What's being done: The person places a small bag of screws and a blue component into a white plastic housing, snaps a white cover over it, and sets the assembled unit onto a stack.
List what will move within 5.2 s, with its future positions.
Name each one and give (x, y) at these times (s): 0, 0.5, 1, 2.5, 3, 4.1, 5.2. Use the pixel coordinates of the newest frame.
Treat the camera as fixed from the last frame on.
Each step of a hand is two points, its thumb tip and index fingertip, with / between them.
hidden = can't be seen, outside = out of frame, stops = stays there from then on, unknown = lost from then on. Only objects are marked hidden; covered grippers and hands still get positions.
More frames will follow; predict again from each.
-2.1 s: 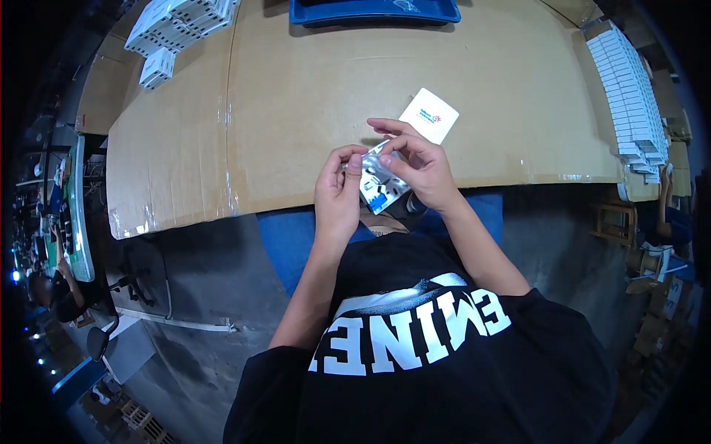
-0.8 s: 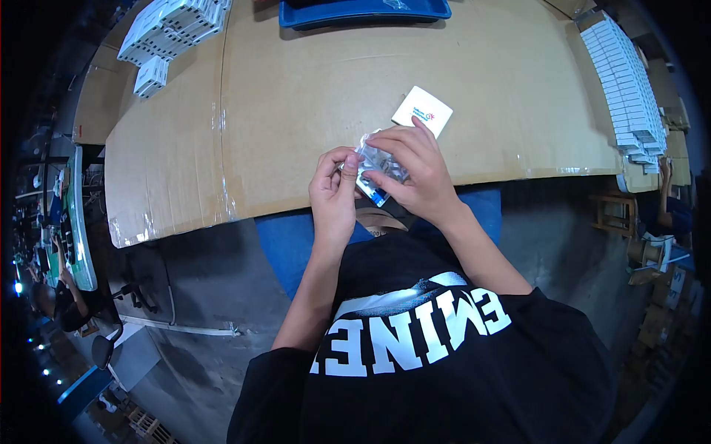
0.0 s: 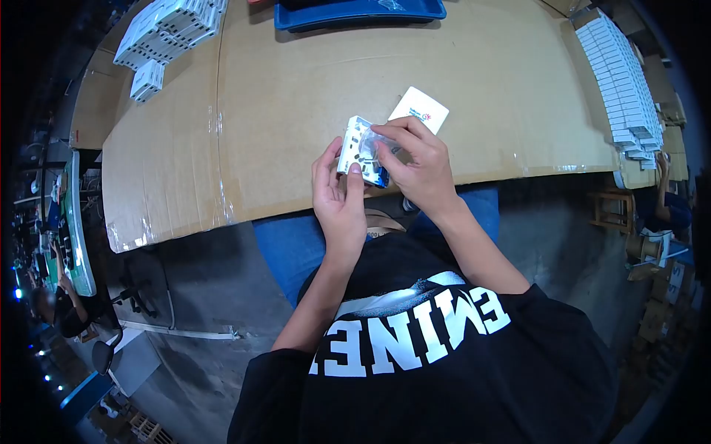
white plastic housing with blue connector: (364, 152) (366, 152) (365, 151) (358, 171) (358, 173) (352, 168) (361, 172)
small clear bag of screws: (374, 145) (369, 143) (370, 148) (359, 169) (359, 171) (356, 163) (355, 162)
white square cover with logo: (419, 113) (419, 113) (419, 113) (419, 113) (419, 113) (419, 113) (464, 93)
left hand: (356, 166)/(341, 143) (360, 169)/(345, 147) (358, 168)/(344, 145) (345, 163)/(339, 145) (346, 165)/(337, 145) (338, 159)/(346, 140) (323, 155)/(378, 148)
right hand: (380, 149)/(378, 131) (373, 148)/(373, 137) (374, 150)/(371, 138) (372, 170)/(369, 162) (374, 171)/(376, 164) (376, 173)/(373, 163) (506, 86)/(453, 57)

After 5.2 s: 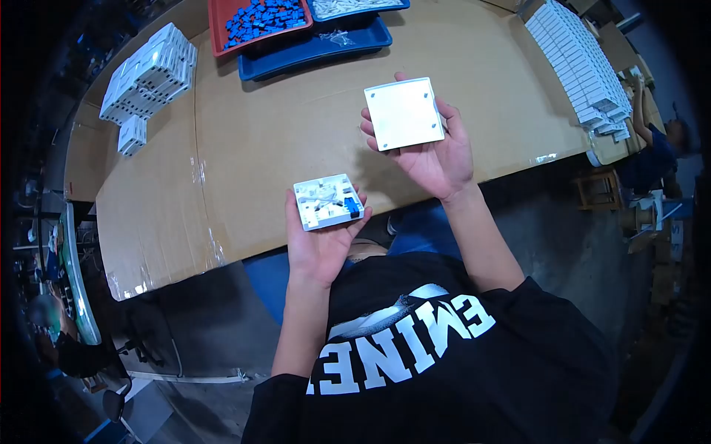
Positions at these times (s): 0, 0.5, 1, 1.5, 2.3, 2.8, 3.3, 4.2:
white plastic housing with blue connector: (328, 202) (338, 201) (348, 201) stops
small clear bag of screws: (321, 194) (333, 197) (343, 197) (341, 199) (340, 195) stops
white square cover with logo: (403, 113) (362, 151) (344, 175) (343, 185) (341, 181) (337, 181) (337, 179) (342, 176)
left hand: (292, 192)/(340, 178) (303, 189)/(350, 175) (316, 187)/(353, 173) (320, 186)/(351, 175) (322, 183)/(349, 173) (319, 180)/(350, 171) (319, 178)/(353, 171) (323, 183)/(352, 171)
right hand: (441, 97)/(389, 83) (376, 136)/(341, 137) (348, 178)/(326, 170) (345, 196)/(327, 183) (339, 183)/(325, 181) (335, 184)/(328, 184) (336, 182)/(330, 185) (344, 176)/(333, 183)

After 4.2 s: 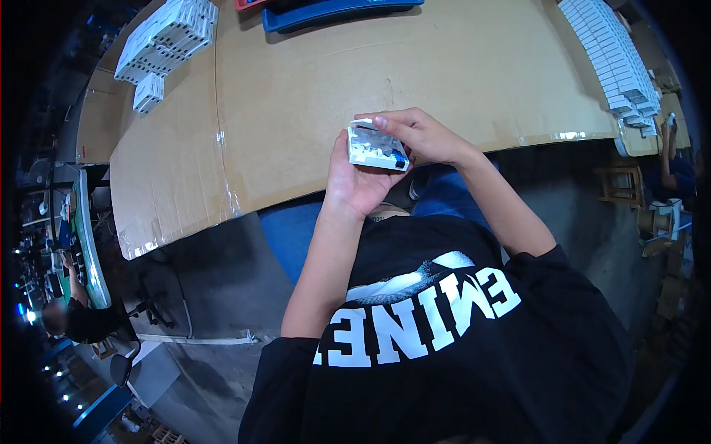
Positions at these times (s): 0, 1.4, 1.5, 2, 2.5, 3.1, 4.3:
white plastic housing with blue connector: (375, 150) (375, 147) (375, 151) (363, 161) (373, 161) (382, 177) (395, 155)
white square cover with logo: (370, 122) (366, 125) (369, 132) (379, 155) (389, 154) (400, 167) (397, 164)
left hand: (350, 130)/(381, 120) (352, 125)/(381, 119) (350, 126)/(380, 121) (344, 130)/(375, 125) (350, 124)/(389, 122) (356, 135)/(405, 123) (409, 185)/(406, 134)
right hand: (374, 120)/(360, 130) (366, 125)/(358, 133) (369, 131)/(357, 129) (380, 191)/(359, 131) (397, 200)/(369, 133) (405, 223)/(379, 159) (425, 185)/(405, 130)

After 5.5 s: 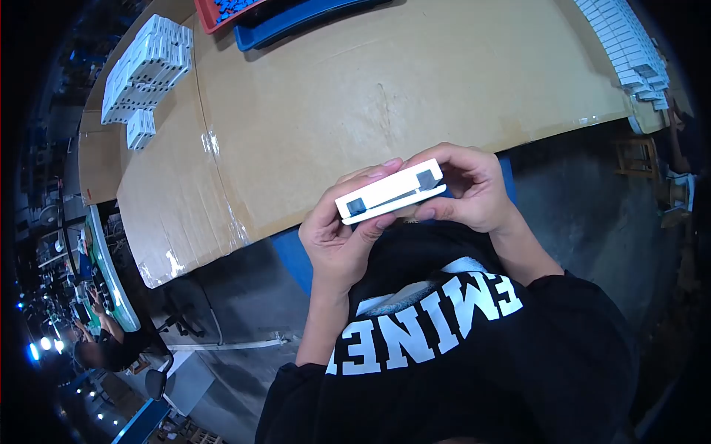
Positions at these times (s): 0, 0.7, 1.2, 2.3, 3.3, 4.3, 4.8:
white plastic housing with blue connector: (389, 189) (390, 196) (392, 195) (389, 195) (387, 172) (377, 179) (381, 162)
white square cover with logo: (393, 204) (397, 213) (397, 211) (396, 210) (389, 191) (384, 196) (387, 174)
left hand: (394, 219)/(375, 173) (401, 228)/(382, 183) (402, 225)/(385, 181) (400, 223)/(383, 180) (386, 205)/(365, 169) (379, 204)/(357, 177) (370, 185)/(360, 163)
right hand: (418, 219)/(405, 170) (416, 220)/(408, 177) (417, 213)/(407, 176) (417, 213)/(403, 172) (411, 197)/(395, 136) (410, 199)/(398, 151) (407, 179)/(397, 136)

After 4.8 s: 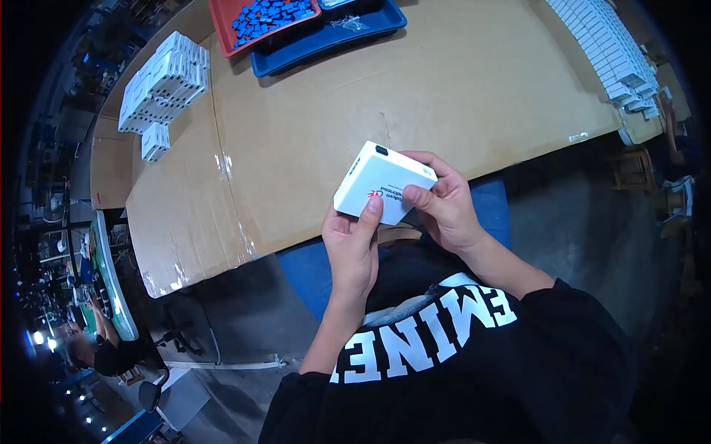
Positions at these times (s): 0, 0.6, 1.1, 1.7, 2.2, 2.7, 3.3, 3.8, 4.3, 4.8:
white plastic housing with blue connector: (381, 180) (381, 180) (384, 204) (377, 183) (380, 180) (472, 158) (644, 148) (664, 118) (660, 103) (656, 98)
white square cover with logo: (387, 190) (384, 195) (385, 215) (386, 178) (391, 181) (472, 158) (645, 147) (665, 118) (661, 103) (657, 99)
left hand: (371, 199)/(363, 182) (376, 200)/(363, 181) (379, 222)/(369, 199) (351, 189)/(375, 181) (385, 205)/(359, 195) (456, 205)/(430, 158) (550, 169)/(550, 144) (587, 147)/(590, 121) (581, 150)/(581, 125) (578, 149)/(580, 126)
right hand: (403, 193)/(395, 157) (399, 193)/(391, 162) (413, 216)/(406, 187) (406, 188)/(374, 205) (401, 218)/(408, 157) (478, 163)/(469, 150) (648, 156)/(645, 154) (668, 121)/(666, 122) (661, 102)/(661, 106) (659, 93)/(654, 93)

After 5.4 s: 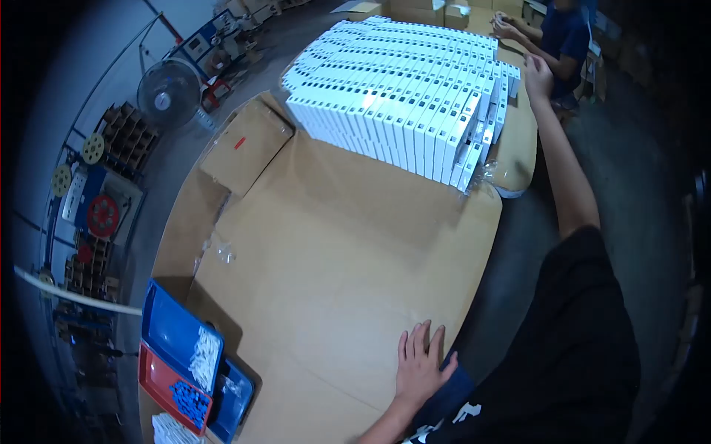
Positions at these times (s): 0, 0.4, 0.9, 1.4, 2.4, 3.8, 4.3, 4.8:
left hand: (455, 354)/(440, 328) (452, 366)/(435, 341) outside outside outside outside outside outside
right hand: (528, 56)/(526, 54) (482, 282)/(477, 277) (412, 423)/(403, 420) outside outside outside outside outside

